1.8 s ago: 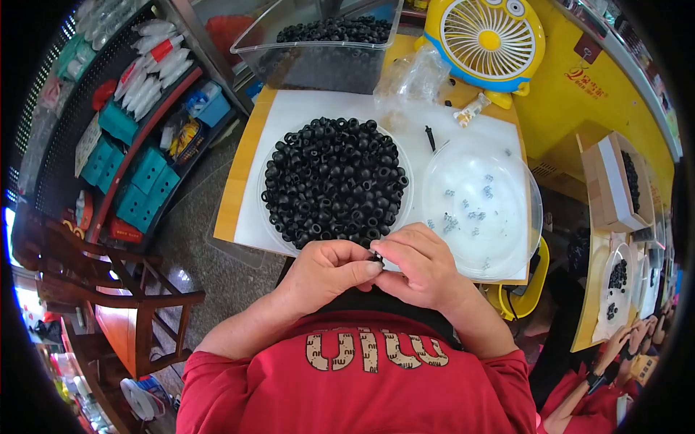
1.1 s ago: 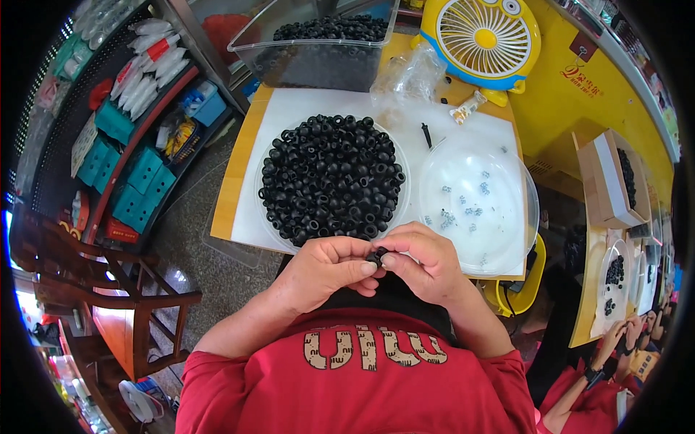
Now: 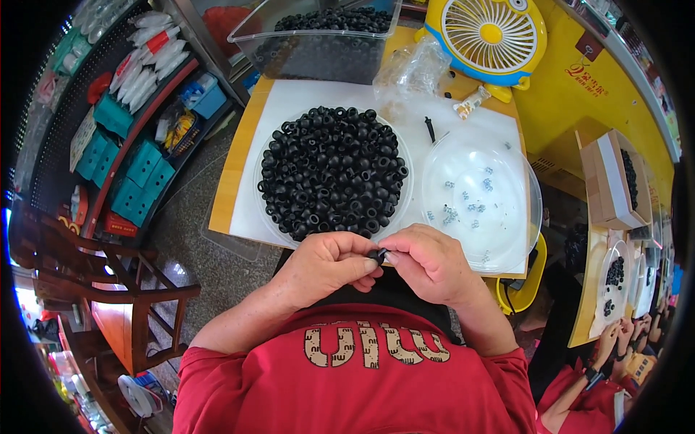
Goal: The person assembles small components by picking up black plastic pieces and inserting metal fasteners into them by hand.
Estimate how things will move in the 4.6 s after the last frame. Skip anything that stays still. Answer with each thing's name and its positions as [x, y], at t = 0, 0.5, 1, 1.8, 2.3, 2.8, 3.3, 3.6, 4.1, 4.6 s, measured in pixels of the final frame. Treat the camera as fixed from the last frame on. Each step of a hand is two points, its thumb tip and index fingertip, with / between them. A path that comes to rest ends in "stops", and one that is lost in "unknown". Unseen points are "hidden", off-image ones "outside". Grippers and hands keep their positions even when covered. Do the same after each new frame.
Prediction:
round black plastic cord stopper: [378, 256] [377, 239] [380, 248] [383, 243] [380, 244] [383, 242] [380, 241] [378, 243] [382, 243] [381, 238]
left hand: [374, 257]/[383, 251] [372, 242]/[380, 240] [383, 250]/[385, 250] [380, 246]/[387, 243] [378, 248]/[387, 240] [382, 242]/[388, 237] [382, 244]/[385, 244] [381, 245]/[384, 249] [386, 249]/[384, 252] [387, 243]/[385, 247]
right hand: [396, 249]/[388, 241] [386, 257]/[386, 229] [387, 256]/[391, 237] [397, 244]/[393, 231] stops

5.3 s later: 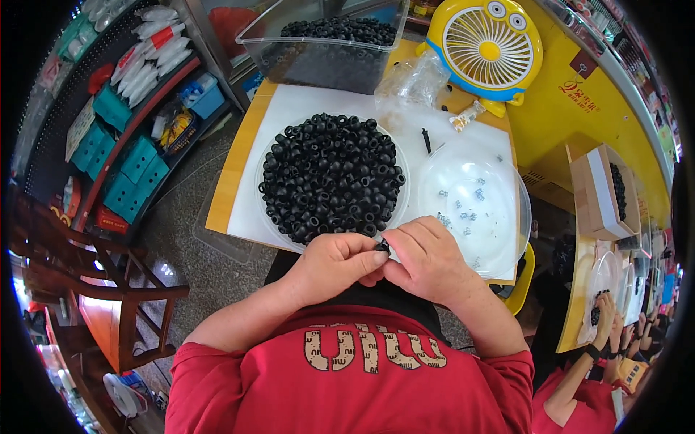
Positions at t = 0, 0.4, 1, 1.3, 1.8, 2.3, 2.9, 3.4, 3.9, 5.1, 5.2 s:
small metal spring: hidden hidden hidden hidden hidden [460, 230] [465, 227] [470, 222] [474, 225] [439, 224] [437, 230]
left hand: [385, 251]/[389, 256] [384, 260]/[381, 269] [347, 39]/[347, 57] [337, 86]/[341, 91] [314, 202]/[321, 197] [320, 217]/[327, 210] [461, 228]/[455, 227] [465, 223]/[462, 217] [459, 224]/[454, 224] [381, 185]/[384, 170] [381, 185]/[384, 170]
right hand: [391, 255]/[394, 236] [388, 269]/[393, 258] [494, 247]/[498, 241] [492, 242]/[494, 236] [480, 237]/[477, 224] [469, 232]/[471, 228] [474, 233]/[478, 227] [482, 226]/[481, 223] [483, 232]/[481, 226] [446, 227]/[445, 221] [445, 231]/[442, 226]

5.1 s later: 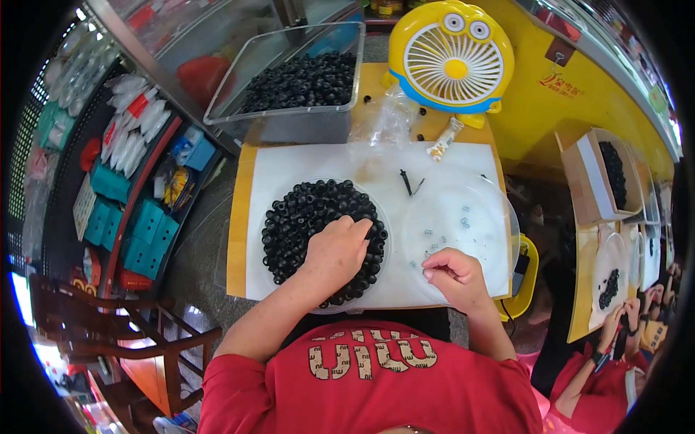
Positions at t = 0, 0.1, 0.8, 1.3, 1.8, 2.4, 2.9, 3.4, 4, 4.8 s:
round black plastic cord stopper: hidden hidden [359, 273] [339, 304] [316, 301] [308, 301] [310, 302] [311, 306] [311, 305] [318, 277]
small metal spring: [424, 269] [423, 274] [365, 273] hidden hidden hidden hidden hidden hidden [320, 257]
left hand: [367, 241]/[368, 226] [368, 240]/[368, 225] [355, 268]/[363, 257] [338, 302]/[345, 294] [313, 302]/[316, 294] [306, 303]/[308, 294] [307, 303]/[309, 294] [310, 307]/[313, 298] [310, 304]/[313, 296] [320, 281]/[314, 258]
right hand: [430, 271]/[429, 265] [430, 275]/[427, 270] [373, 271]/[368, 265] [378, 261]/[378, 256] [318, 225]/[303, 214] [333, 261]/[320, 246] [342, 236]/[336, 227] [322, 185]/[318, 180] [329, 204]/[330, 201] [327, 256]/[328, 251]

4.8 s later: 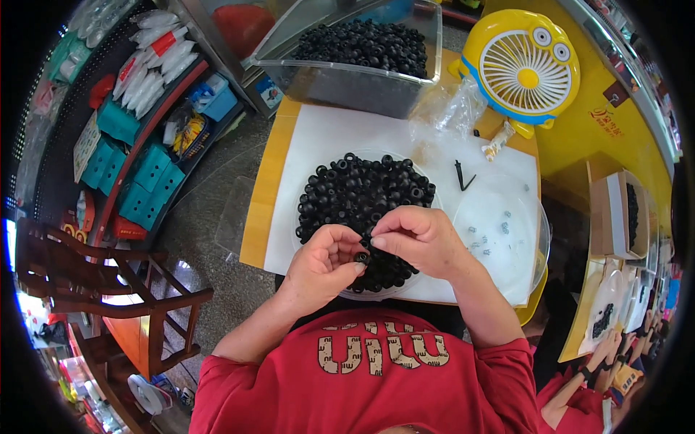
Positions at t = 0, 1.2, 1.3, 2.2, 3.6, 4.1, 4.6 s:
round black plastic cord stopper: [362, 258] [383, 265] [384, 265] [401, 270] [376, 253] [366, 255] [370, 259]
small metal spring: [371, 238] [386, 255] hidden hidden hidden hidden hidden
left hand: [364, 263]/[361, 236] [386, 269]/[384, 237] [386, 268]/[384, 237] [396, 268]/[402, 269] [375, 257]/[380, 248] [367, 260]/[371, 252] [370, 263]/[374, 255]
right hand: [381, 237]/[381, 232] [401, 260]/[393, 252] [401, 262]/[392, 253] [400, 278]/[407, 255] [472, 271]/[474, 262] [513, 263]/[512, 259] [496, 282]/[496, 278]

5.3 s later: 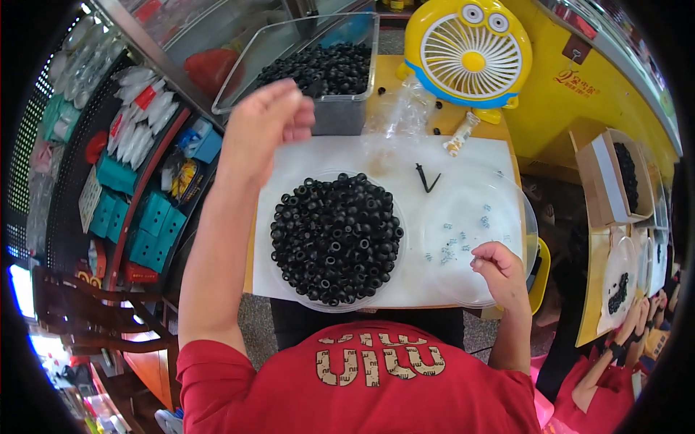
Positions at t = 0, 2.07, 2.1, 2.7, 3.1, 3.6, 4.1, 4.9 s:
round black plastic cord stopper: hidden [337, 295] [336, 295] [332, 281] [354, 274] [364, 275] [364, 268] [366, 263]
small metal spring: [474, 257] hidden hidden hidden [353, 261] [366, 267] [366, 260] [367, 259]
left hand: [300, 100]/[303, 93] [337, 295]/[342, 285] [336, 295]/[341, 286] [333, 284]/[336, 273] [352, 277]/[357, 264] [364, 279]/[361, 249] [366, 274]/[358, 244] [365, 266]/[353, 241]
right hand: [480, 261]/[478, 253] [370, 234]/[357, 224] [369, 234]/[354, 224] [358, 234]/[347, 226] [368, 261]/[352, 252] [376, 270]/[370, 262] [376, 266]/[371, 257] [376, 268]/[371, 245]

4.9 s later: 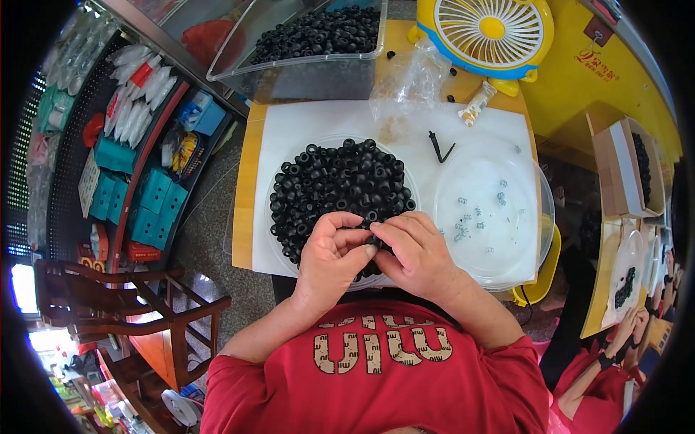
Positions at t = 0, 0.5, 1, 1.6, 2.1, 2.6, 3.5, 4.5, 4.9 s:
small metal spring: hidden hidden hidden hidden hidden hidden hidden [483, 237] [434, 246]
left hand: [374, 245]/[360, 216] [377, 250]/[362, 217] [375, 242]/[361, 215] [382, 246]/[385, 235] [378, 247]/[380, 250] [380, 252]/[386, 251] [279, 27]/[291, 30] [369, 222]/[369, 206] [356, 227]/[360, 209]
right hand: [385, 246]/[381, 221] [390, 239]/[385, 225] [387, 246]/[384, 223] [393, 250]/[387, 228] [385, 257]/[384, 237] [381, 258]/[387, 236] [517, 239]/[521, 229] [490, 241]/[491, 233] [444, 246]/[442, 235]

